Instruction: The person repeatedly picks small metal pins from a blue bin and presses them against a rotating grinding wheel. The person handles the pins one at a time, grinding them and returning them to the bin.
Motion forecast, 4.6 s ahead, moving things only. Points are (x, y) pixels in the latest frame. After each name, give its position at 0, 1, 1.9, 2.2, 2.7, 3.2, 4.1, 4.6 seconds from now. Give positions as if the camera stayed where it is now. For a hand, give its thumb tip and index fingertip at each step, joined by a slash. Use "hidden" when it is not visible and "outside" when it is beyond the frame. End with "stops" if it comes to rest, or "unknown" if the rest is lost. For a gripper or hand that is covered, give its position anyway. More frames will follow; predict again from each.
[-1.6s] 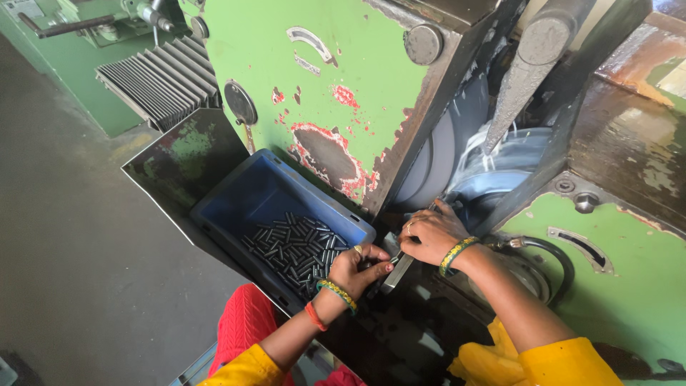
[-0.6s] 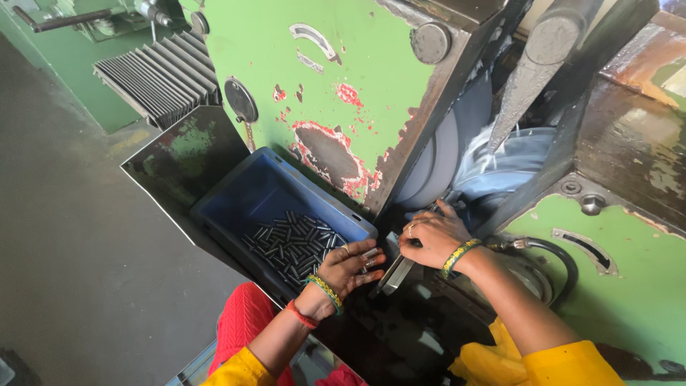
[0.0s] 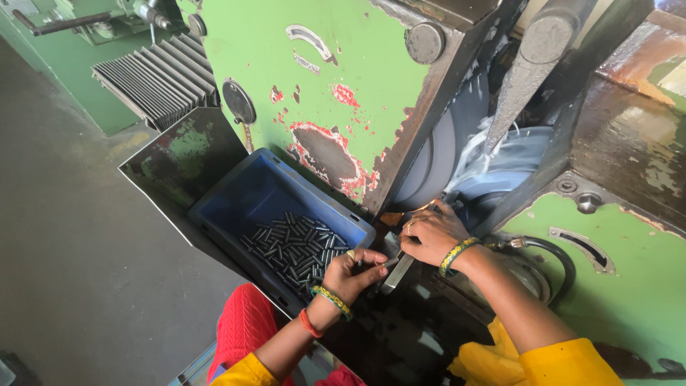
small metal pin: hidden (368, 247) (393, 261) (404, 245) hidden hidden hidden hidden
left hand: (384, 271)/(384, 261) (369, 260)/(372, 231) (387, 262)/(394, 253) (388, 255)/(393, 250) (391, 258)/(395, 243) (337, 241)/(339, 230) (302, 280)/(307, 269) (299, 281)/(302, 279)
right hand: (405, 244)/(409, 245) (401, 251)/(404, 247) (405, 244)/(409, 242) (397, 258)/(400, 240) (397, 255)/(406, 242) (400, 254)/(404, 249) (401, 248)/(404, 246) (400, 248)/(403, 246)

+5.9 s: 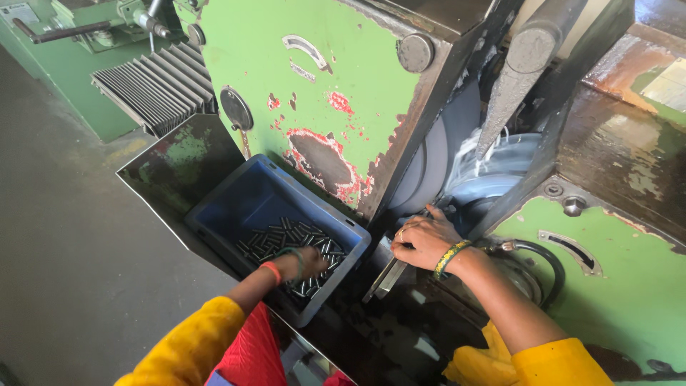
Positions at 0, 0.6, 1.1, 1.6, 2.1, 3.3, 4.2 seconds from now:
handful of small metal pins: (318, 261) (308, 249) (334, 259) (365, 259) (364, 261) (332, 253) (360, 259)
left hand: (325, 261)/(316, 265) (309, 230)/(320, 233) (345, 236)/(358, 232) (390, 263)/(387, 255) (387, 266)/(388, 259) (336, 241)/(338, 227) (380, 258)/(381, 254)

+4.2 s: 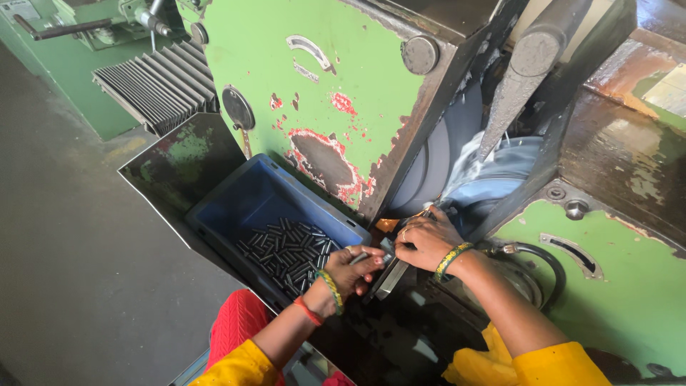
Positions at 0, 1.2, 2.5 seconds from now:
left hand: (380, 260)/(382, 255) (373, 245)/(383, 248) (388, 260)/(385, 254)

